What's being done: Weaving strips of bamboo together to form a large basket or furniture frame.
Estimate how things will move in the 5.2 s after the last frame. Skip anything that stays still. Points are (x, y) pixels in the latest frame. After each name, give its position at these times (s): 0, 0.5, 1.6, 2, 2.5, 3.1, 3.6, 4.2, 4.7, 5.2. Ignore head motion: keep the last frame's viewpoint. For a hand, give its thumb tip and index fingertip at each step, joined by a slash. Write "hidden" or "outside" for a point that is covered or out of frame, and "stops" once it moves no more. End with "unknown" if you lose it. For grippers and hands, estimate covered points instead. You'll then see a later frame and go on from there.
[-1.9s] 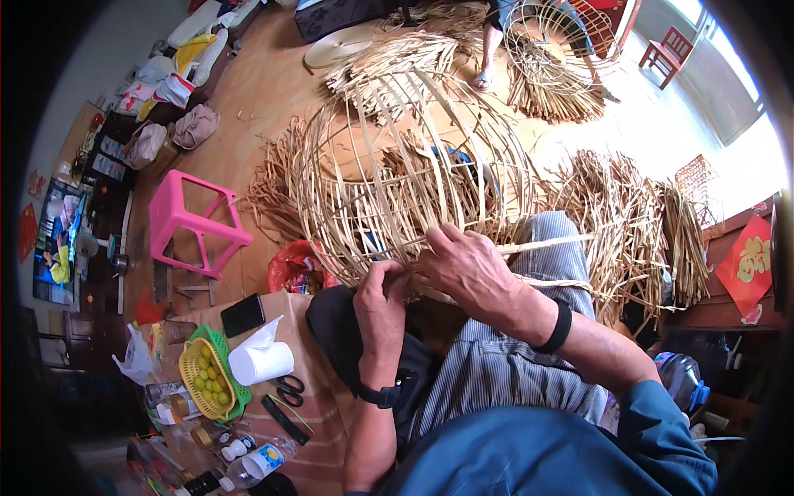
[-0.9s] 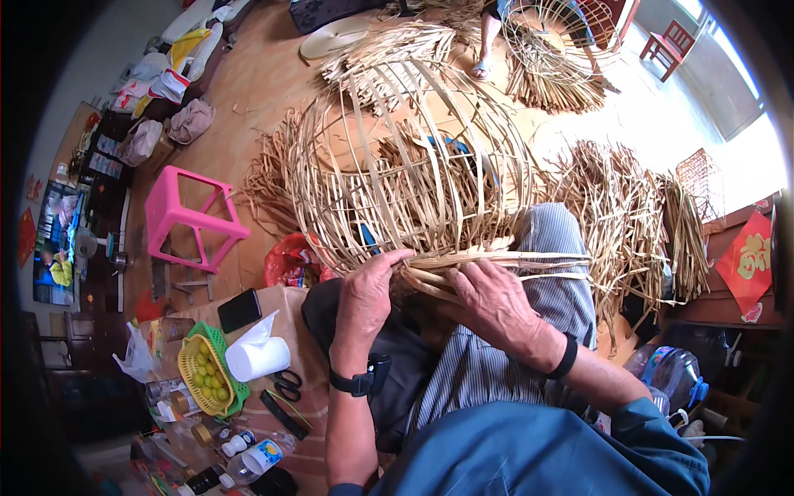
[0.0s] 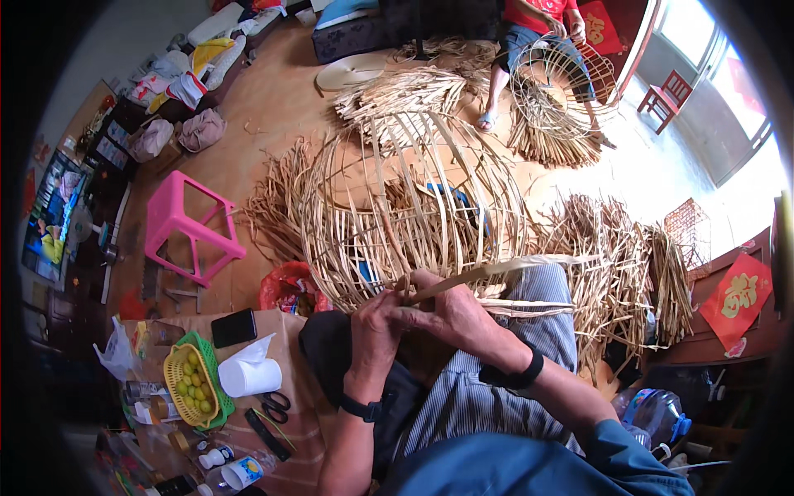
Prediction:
round woven basket frame: (413, 217) (409, 217) (414, 219) (428, 217) (440, 220) stops
long tan weaving strip: hidden hidden hidden hidden hidden hidden hidden (617, 301) (677, 263) (497, 301)
left hand: (406, 310)/(406, 299) (412, 297)/(408, 291) (416, 296)/(404, 288) (408, 310)/(420, 290) (405, 304)/(409, 296) (390, 298)/(389, 291) (382, 300)/(383, 291) (379, 300)/(380, 290) (384, 298)/(379, 286) (405, 306)/(401, 289)
right hand: (401, 313)/(408, 288) (428, 232)/(429, 233) (472, 309)/(475, 296) (459, 307)/(469, 307) (444, 305)/(461, 315) (611, 302)/(598, 305) (576, 329)/(572, 321) (636, 305)/(639, 304) (714, 269)/(715, 261) (517, 310)/(513, 301)

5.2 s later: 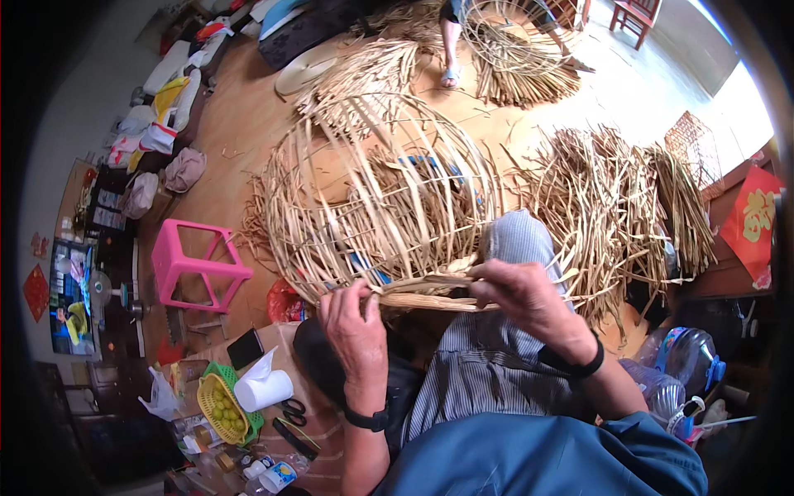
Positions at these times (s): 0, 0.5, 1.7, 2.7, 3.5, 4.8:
round woven basket frame: (382, 205) (364, 211) (372, 208) (367, 208) (362, 208) (356, 211)
long tan weaving strip: (457, 280) (447, 283) (453, 277) (480, 278) (458, 276) hidden
left hand: (373, 300)/(362, 285) (379, 293)/(373, 290) (373, 295)/(377, 274) (386, 308)/(389, 286) (385, 287)/(380, 290) (387, 278)/(383, 287)
right hand: (480, 286)/(476, 277) (413, 287)/(424, 283) (453, 297)/(454, 283) (479, 295)/(462, 328) (369, 223)/(375, 224) (383, 237)/(375, 218)

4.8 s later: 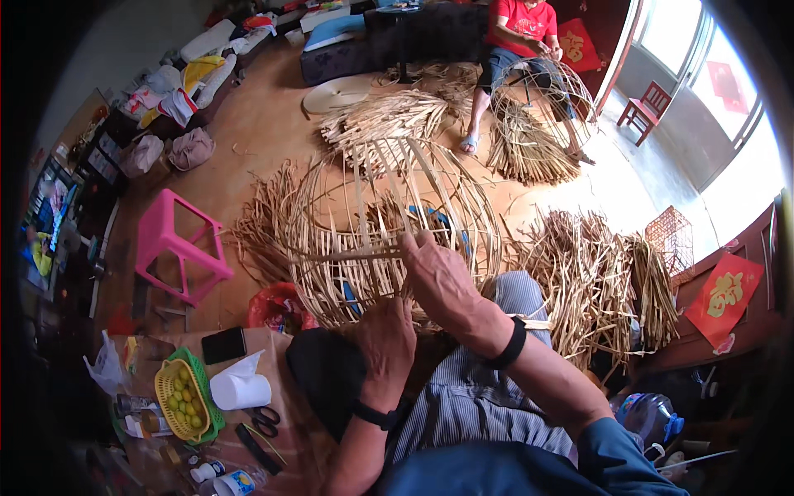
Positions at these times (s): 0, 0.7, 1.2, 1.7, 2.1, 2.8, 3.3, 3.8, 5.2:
long tan weaving strip: hidden (496, 327) (493, 334) (492, 332) (498, 343) (481, 321) (491, 317) (481, 315) hidden
left hand: (406, 304)/(399, 313) (401, 315)/(402, 302) (387, 318)/(399, 304) (401, 320)/(414, 301) (404, 317)/(409, 308) (405, 311)/(415, 306) (402, 310)/(415, 306) (397, 312)/(412, 305) (419, 327)/(415, 304)
right hand: (415, 266)/(414, 248) (461, 307)/(460, 297) (439, 305)/(436, 298) (454, 298)/(451, 319) (450, 331)/(455, 348) (563, 301)/(551, 299) (502, 360)/(511, 350) (457, 363)/(474, 365) (420, 288)/(421, 283)

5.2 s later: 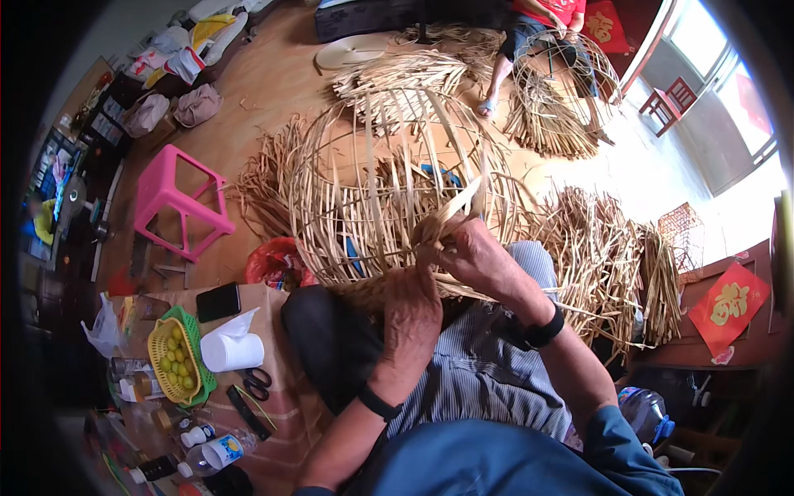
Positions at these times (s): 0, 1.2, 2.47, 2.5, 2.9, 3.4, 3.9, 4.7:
left hand: (424, 291)/(422, 265) (427, 290)/(426, 270) (436, 277)/(434, 268) (437, 278)/(434, 268) (447, 268)/(436, 267) (447, 269)/(437, 273) (444, 269)/(437, 270) (401, 216)/(395, 230)
right hand: (429, 248)/(430, 242) (436, 283)/(430, 255) (458, 271)/(465, 271) (458, 270)/(464, 273) (495, 267)/(488, 267) (499, 253)/(498, 255) (481, 259)/(479, 264) (480, 207)/(470, 204)

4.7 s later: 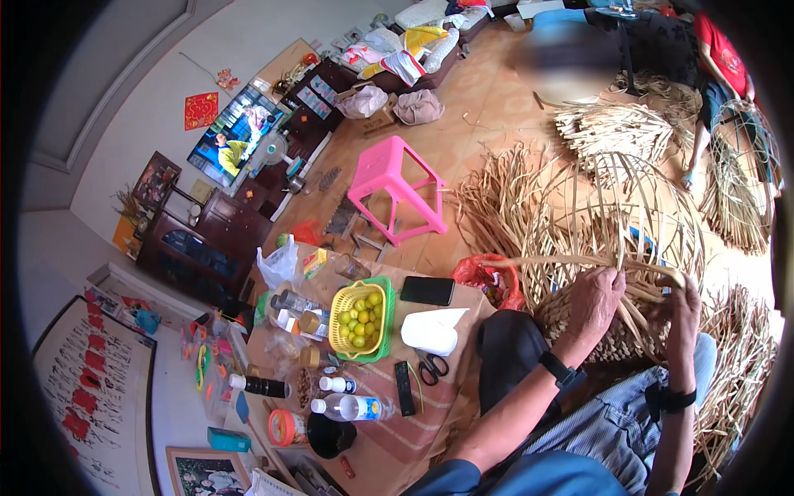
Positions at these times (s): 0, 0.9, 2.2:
round woven basket frame: (614, 258) (638, 270) (630, 260)
left hand: (620, 273)/(611, 284) (584, 267)/(593, 255) (617, 299)/(619, 269)
right hand: (675, 285)/(668, 279) (703, 338)/(688, 336) (643, 227)/(641, 230)

